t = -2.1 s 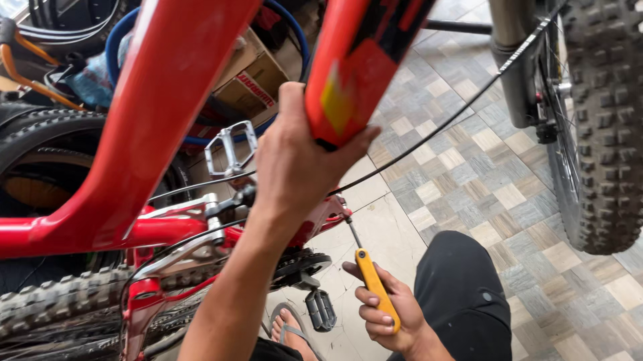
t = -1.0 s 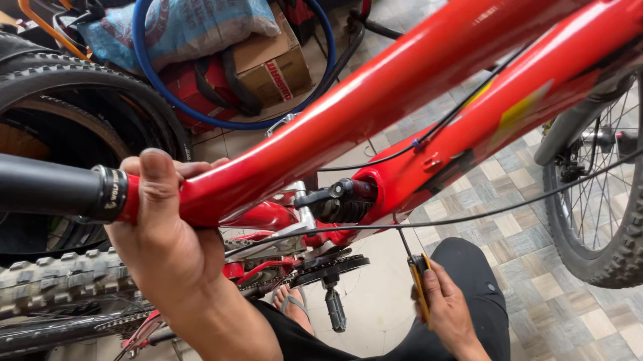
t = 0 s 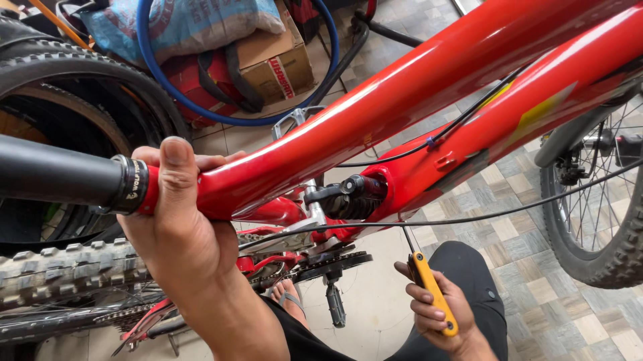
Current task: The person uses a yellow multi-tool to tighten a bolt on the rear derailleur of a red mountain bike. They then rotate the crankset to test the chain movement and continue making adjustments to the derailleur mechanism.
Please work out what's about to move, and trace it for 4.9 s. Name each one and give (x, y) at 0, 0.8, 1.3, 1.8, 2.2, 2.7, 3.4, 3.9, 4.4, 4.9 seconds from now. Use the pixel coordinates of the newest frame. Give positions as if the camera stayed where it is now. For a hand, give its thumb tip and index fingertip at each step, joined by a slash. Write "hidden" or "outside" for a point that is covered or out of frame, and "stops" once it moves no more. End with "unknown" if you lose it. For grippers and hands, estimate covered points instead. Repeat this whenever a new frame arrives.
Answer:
yellow folding multi-tool: (432, 291) (431, 276) (424, 277) (422, 291) (416, 287) (423, 262) (432, 284) (420, 284) (407, 269) (419, 255)
left hand: (170, 143)/(171, 162) (171, 147)/(172, 163) (174, 144)/(177, 157) (167, 144)/(169, 164) (170, 144)/(177, 161) (171, 148)/(172, 162) (174, 141)/(178, 154) (151, 145)/(159, 160) (149, 147)/(156, 161) (143, 147)/(153, 163)
right hand: (423, 271)/(397, 268) (433, 269)/(436, 260) (431, 270)/(419, 265) (421, 271)/(398, 268) (422, 268)/(412, 258) (418, 263)/(421, 247) (431, 261)/(407, 253) (412, 263)/(399, 253) (418, 256)/(405, 246) (427, 258)/(426, 243)

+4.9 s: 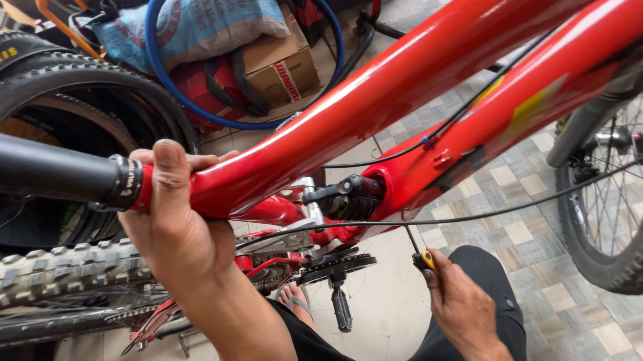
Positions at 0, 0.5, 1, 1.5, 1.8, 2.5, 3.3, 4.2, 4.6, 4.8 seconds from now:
yellow folding multi-tool: (428, 264) (434, 262) (436, 274) (421, 287) (426, 293) (428, 281) (432, 303) (432, 281) (418, 311) (431, 304)
left hand: (162, 147)/(171, 163) (156, 145)/(170, 158) (165, 146)/(173, 157) (169, 134)/(174, 151) (181, 132)/(181, 148) (169, 140)/(170, 144) (152, 128)/(155, 131) (153, 131)/(153, 131) (134, 132)/(136, 130) (125, 130)/(128, 126)
right hand: (436, 266)/(435, 252) (443, 259)/(444, 243) (435, 256)/(425, 257) (432, 259)/(404, 262) (445, 269)/(403, 259) (420, 294)/(434, 273) (433, 287)/(420, 280) (428, 294)/(437, 276) (423, 294)/(402, 292) (429, 284)/(412, 292)

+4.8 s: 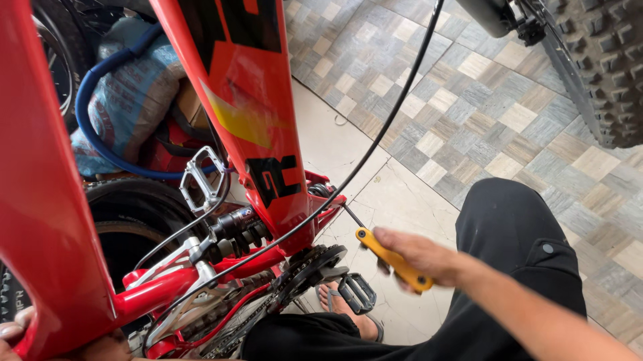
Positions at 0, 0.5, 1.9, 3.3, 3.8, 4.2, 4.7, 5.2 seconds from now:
yellow folding multi-tool: (392, 258) (372, 245) (360, 229) (354, 275) (281, 342) (268, 337) (240, 345) (221, 333)
left hand: (6, 322)/(21, 312) outside/(1, 327) (269, 105)/(196, 111) (288, 301)/(273, 288) (234, 332)/(245, 319) (219, 335)/(228, 324) (172, 326)/(193, 296) (173, 306)/(196, 290)
right hand: (374, 242)/(371, 257) (366, 233)/(367, 248) (357, 242)/(367, 221) (346, 293)/(347, 271) (290, 349)/(293, 325) (284, 341)/(270, 303) (252, 360)/(258, 329) (228, 355)/(243, 324)

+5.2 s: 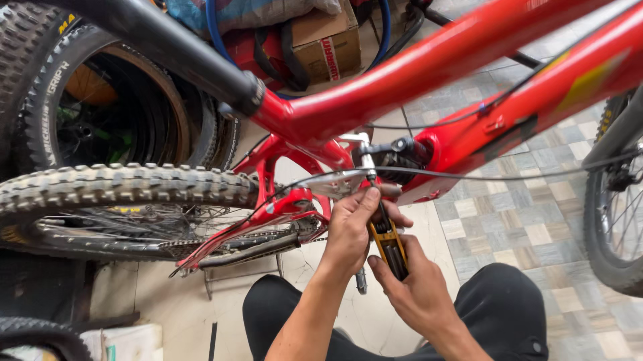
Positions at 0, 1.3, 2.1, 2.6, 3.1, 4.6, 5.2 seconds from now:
yellow folding multi-tool: (388, 242) (408, 273) (419, 245) (405, 274) (433, 223) (427, 256) (418, 274)
left hand: (372, 190)/(394, 193) (398, 202)/(406, 211) (405, 193)/(413, 202) (404, 198)/(411, 210) (292, 1)/(310, 31) (307, 35)/(308, 71) (306, 41)/(310, 77)
right hand: (375, 261)/(389, 246) (400, 243)/(381, 244) (429, 241)/(418, 239) (414, 242)/(379, 244) (425, 224)/(439, 205) (418, 241)/(431, 233) (426, 244)/(406, 248)

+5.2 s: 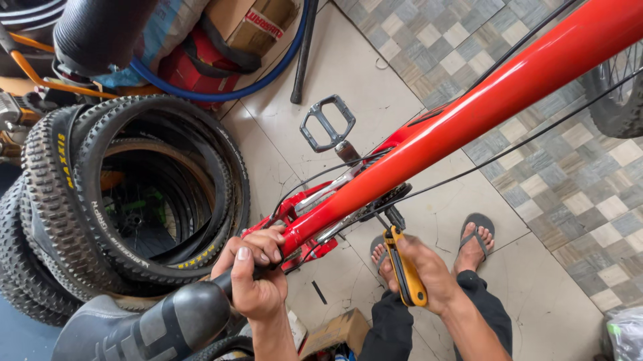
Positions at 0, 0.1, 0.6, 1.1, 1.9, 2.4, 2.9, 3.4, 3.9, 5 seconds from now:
yellow folding multi-tool: (404, 265) (403, 260) (410, 266) (403, 261) (396, 243) (401, 245) (400, 246) (402, 245) (396, 250) (398, 254)
right hand: (398, 245)/(390, 244) (395, 250)/(398, 241) (417, 247)/(391, 247) (402, 239)/(392, 240) (399, 252)/(402, 239) (398, 253)/(404, 229) (391, 253)/(401, 231) (393, 249)/(405, 224) (394, 244)/(392, 233) (393, 240)/(386, 232)

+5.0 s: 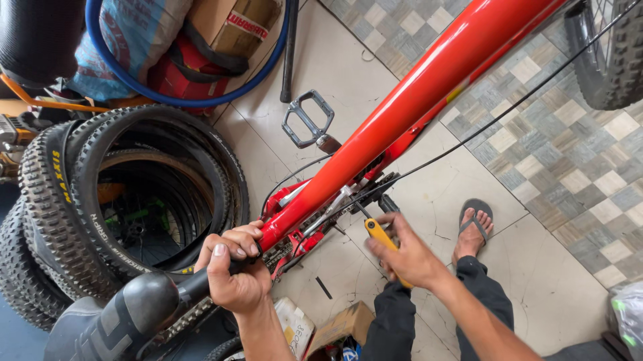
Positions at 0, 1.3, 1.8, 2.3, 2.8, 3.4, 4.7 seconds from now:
yellow folding multi-tool: (385, 245) (390, 242) (381, 221) (372, 242) (386, 215) (396, 246) (355, 258)
left hand: (219, 247)/(235, 254) (224, 250)/(236, 257) (225, 249)/(238, 255) (226, 247)/(240, 253) (232, 249)/(246, 253) (231, 250)/(243, 255) (229, 254)/(241, 259)
right hand: (378, 232)/(372, 225) (373, 227)/(371, 225) (377, 228)/(377, 211) (369, 231)/(360, 237) (380, 224)/(391, 210) (376, 243)/(381, 228) (339, 250)/(342, 245)

